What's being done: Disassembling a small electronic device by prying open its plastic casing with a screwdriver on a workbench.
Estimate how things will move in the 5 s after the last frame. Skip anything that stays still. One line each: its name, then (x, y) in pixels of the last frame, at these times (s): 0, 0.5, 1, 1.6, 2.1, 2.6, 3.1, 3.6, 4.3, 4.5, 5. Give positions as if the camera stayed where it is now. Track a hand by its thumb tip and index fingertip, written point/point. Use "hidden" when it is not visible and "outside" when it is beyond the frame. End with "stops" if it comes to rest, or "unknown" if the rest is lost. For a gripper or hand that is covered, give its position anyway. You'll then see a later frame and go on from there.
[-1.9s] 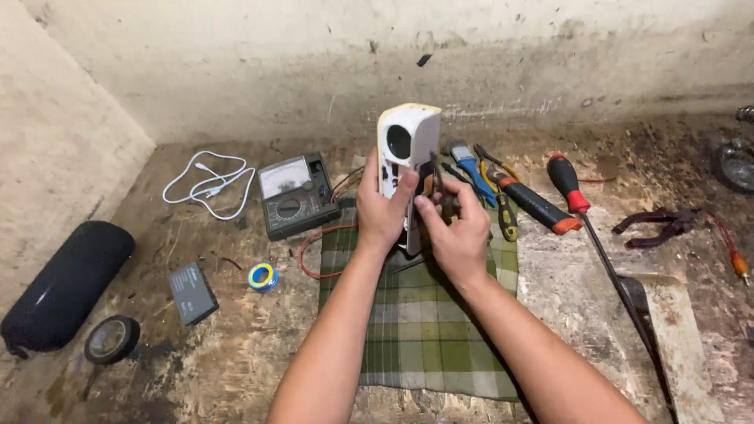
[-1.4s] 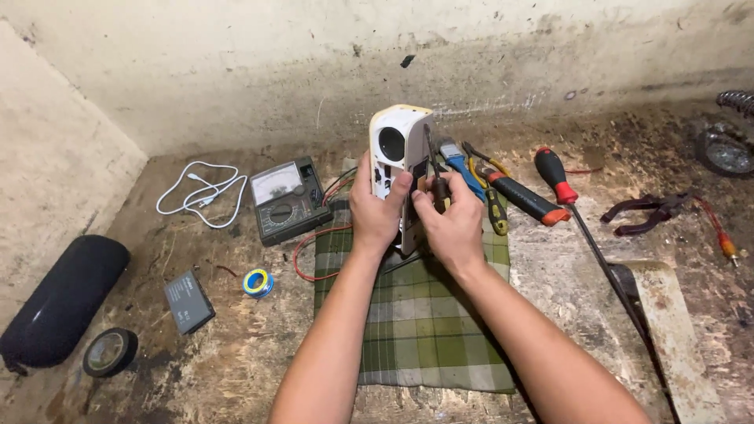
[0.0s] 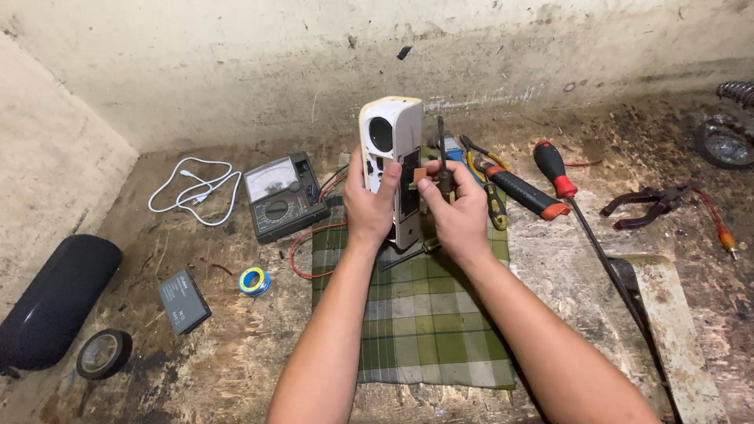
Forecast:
white portable speaker: (394, 171) (385, 169) (391, 170) (398, 169) (371, 169) (392, 175) (385, 180) (390, 179) (393, 178) (389, 179) (386, 179)
small screwdriver with worn dark and yellow handle: (444, 172) (443, 170) (441, 173) (442, 175) (449, 182) (455, 189) stops
left hand: (399, 156)/(377, 139) (386, 155)/(374, 151) (393, 156)/(381, 146) (416, 182)/(379, 151) (394, 162)/(363, 167) (359, 164)/(377, 162) (353, 163)/(376, 160) (357, 161)/(379, 162) (400, 170)/(374, 153) (394, 167)/(374, 151) (357, 162)/(383, 174)
right hand: (424, 180)/(428, 167) (418, 181)/(424, 168) (415, 182)/(420, 176) (415, 182)/(423, 183) (408, 194)/(408, 157) (404, 201)/(415, 154) (404, 209)/(410, 159) (414, 222)/(413, 157) (412, 221)/(416, 157) (411, 214)/(414, 157) (412, 201)/(412, 160)

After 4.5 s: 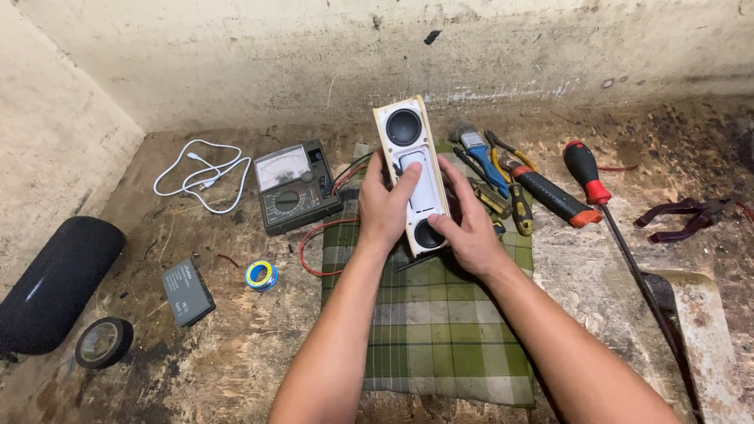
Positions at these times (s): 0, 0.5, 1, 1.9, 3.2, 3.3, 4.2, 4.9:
white portable speaker: (412, 177) (410, 177) (414, 167) (420, 169) (359, 168) (355, 167) stops
small screwdriver with worn dark and yellow handle: (483, 191) (483, 191) (483, 191) (483, 191) (476, 190) (487, 181) (410, 210) (413, 212)
left hand: (420, 165)/(396, 145) (378, 157)/(405, 170) (383, 178)/(380, 127) (393, 189)/(389, 134) (364, 131)/(343, 137) (356, 131)/(336, 136) (343, 124)/(321, 132) (347, 131)/(315, 130)
right hand: (434, 216)/(441, 155) (438, 204)/(440, 158) (434, 209)/(439, 168) (425, 216)/(446, 161) (483, 204)/(496, 194) (485, 191)/(494, 181) (418, 223)/(399, 194) (419, 226)/(403, 194)

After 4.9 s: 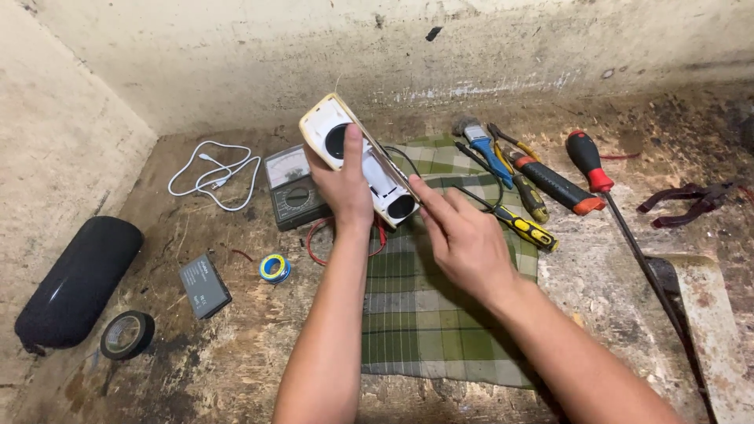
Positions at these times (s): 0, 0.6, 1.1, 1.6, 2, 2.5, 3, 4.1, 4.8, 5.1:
white portable speaker: (359, 161) (368, 162) (368, 160) (379, 161) (374, 160) (366, 162) (381, 161) stops
small screwdriver with worn dark and yellow handle: (419, 197) (430, 194) (434, 204) (456, 197) (432, 196) (429, 195) (438, 202) (435, 192) (433, 188) (429, 187)
left hand: (355, 123)/(323, 125) (377, 133)/(356, 129) (381, 134)/(357, 130) (394, 137)/(366, 136) (387, 134)/(358, 133) (373, 134)/(347, 132) (395, 138)/(364, 137) (400, 132)/(365, 132) (405, 134)/(368, 138) (404, 133)/(368, 138)
right hand: (426, 212)/(409, 182) (441, 207)/(419, 181) (435, 212)/(419, 183) (457, 205)/(431, 188) (434, 213)/(420, 181) (426, 213)/(413, 180) (449, 218)/(430, 185) (440, 205)/(425, 170) (437, 210)/(427, 175) (433, 204)/(421, 170)

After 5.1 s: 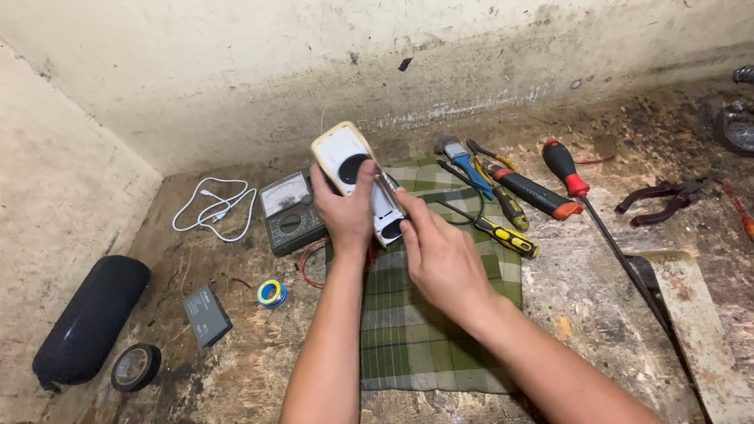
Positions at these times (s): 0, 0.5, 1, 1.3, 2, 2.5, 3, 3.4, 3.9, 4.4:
small screwdriver with worn dark and yellow handle: (398, 206) (398, 213) (398, 211) (391, 225) (397, 214) (392, 215) (398, 215) stops
left hand: (375, 159)/(345, 166) (353, 155)/(328, 159) (357, 152)/(326, 153) (370, 153)/(344, 157) (347, 150)/(318, 151) (364, 153)/(338, 152) (347, 148)/(324, 151) (354, 151)/(330, 154) (351, 152)/(328, 153) (357, 153)/(335, 158)
right hand: (404, 221)/(392, 191) (404, 227)/(390, 198) (402, 226)/(390, 196) (395, 240)/(381, 215) (403, 225)/(388, 199) (399, 229)/(383, 203) (403, 226)/(389, 199) stops

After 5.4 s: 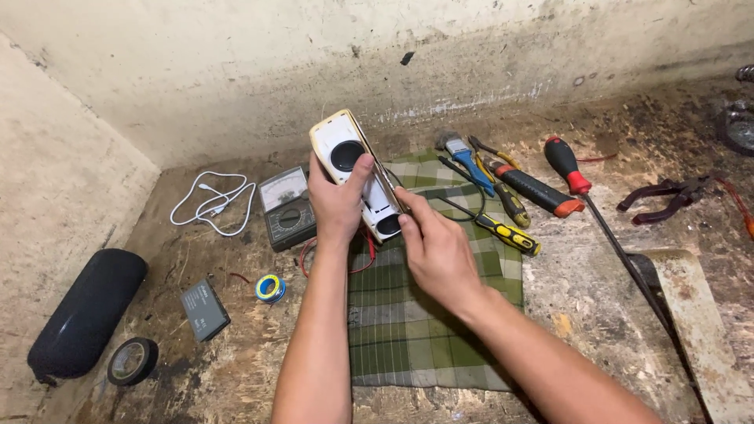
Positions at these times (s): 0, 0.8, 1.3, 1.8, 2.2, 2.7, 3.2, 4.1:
white portable speaker: (358, 175) (360, 176) (368, 179) (363, 177) (360, 179) (358, 181) (366, 184) (381, 183)
small screwdriver with worn dark and yellow handle: (401, 207) (413, 213) (434, 204) (415, 211) (418, 212) (405, 219) (419, 211) (435, 225)
left hand: (373, 153)/(343, 157) (375, 158)/(348, 159) (381, 164)/(357, 163) (378, 160)/(351, 159) (366, 158)/(344, 153) (384, 163)/(340, 150) (394, 168)/(346, 149) (413, 176)/(361, 147)
right hand: (407, 222)/(396, 194) (411, 218)/(399, 191) (438, 210)/(416, 196) (414, 218)/(402, 188) (410, 214)/(398, 184) (402, 227)/(398, 197) (421, 219)/(405, 206) (437, 232)/(422, 212)

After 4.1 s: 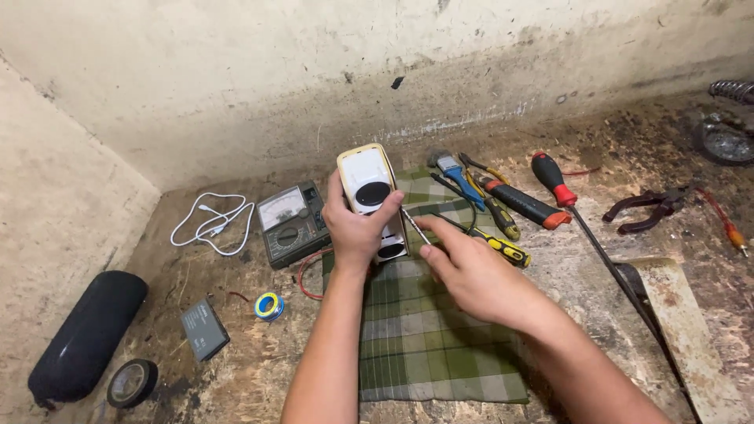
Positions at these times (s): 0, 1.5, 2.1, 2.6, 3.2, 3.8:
small screwdriver with worn dark and yellow handle: (425, 240) (413, 224) (434, 223) (429, 226) (422, 226) (416, 225)
left hand: (404, 194)/(354, 168) (393, 184)/(355, 181) (402, 193)/(363, 176) (391, 184)/(355, 173) (381, 184)/(347, 171) (369, 177)/(351, 173)
right hand: (427, 247)/(414, 228) (412, 233)/(396, 214) (435, 227)/(416, 220) (433, 229)/(412, 221) (428, 233)/(407, 220) (418, 232)/(401, 209)

